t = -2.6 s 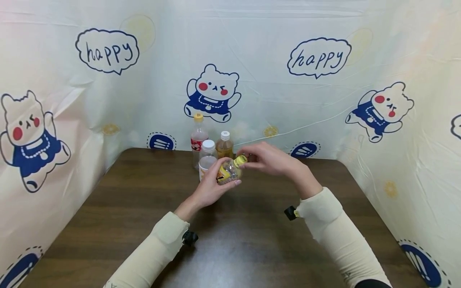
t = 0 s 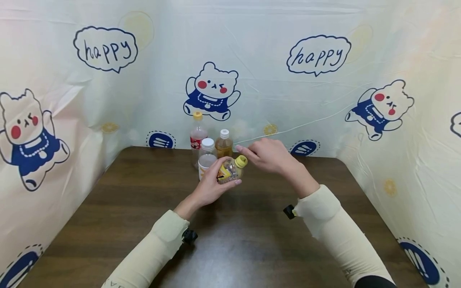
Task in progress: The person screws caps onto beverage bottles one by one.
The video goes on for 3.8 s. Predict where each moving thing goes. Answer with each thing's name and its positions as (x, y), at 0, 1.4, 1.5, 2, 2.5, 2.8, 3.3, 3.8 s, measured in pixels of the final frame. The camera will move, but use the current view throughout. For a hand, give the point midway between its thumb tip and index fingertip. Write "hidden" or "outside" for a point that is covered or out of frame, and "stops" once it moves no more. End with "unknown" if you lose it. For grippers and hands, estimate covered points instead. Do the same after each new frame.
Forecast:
clear tea bottle with yellow label: (228, 172) (228, 172) (227, 173) (226, 173) (225, 174) (225, 173) (217, 173) (189, 166)
yellow bottle cap: (241, 162) (242, 161) (242, 161) (239, 160) (237, 158) (236, 157) (225, 154) (190, 142)
left hand: (229, 169) (230, 169) (230, 170) (229, 169) (228, 167) (228, 167) (217, 162) (185, 151)
right hand: (237, 157) (231, 164) (231, 165) (230, 163) (226, 161) (225, 161) (231, 161) (250, 164)

